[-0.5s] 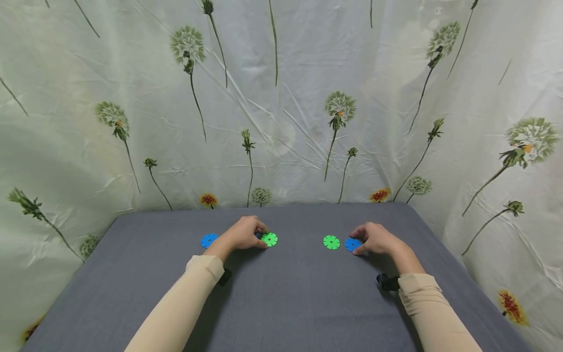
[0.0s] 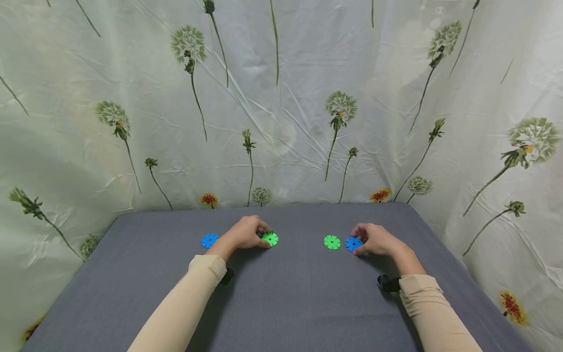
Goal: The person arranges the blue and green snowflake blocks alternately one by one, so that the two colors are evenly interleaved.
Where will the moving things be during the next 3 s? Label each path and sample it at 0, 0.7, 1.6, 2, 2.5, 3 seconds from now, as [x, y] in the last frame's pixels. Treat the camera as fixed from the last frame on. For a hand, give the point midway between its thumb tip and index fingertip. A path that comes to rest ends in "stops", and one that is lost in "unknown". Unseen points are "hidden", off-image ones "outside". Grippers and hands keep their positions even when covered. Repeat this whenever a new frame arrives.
blue snowflake block: [354, 243] [355, 245] [343, 235] [324, 232] [304, 235] [291, 237]
right hand: [353, 248] [352, 251] [339, 240] [321, 236] [301, 238] [287, 241]

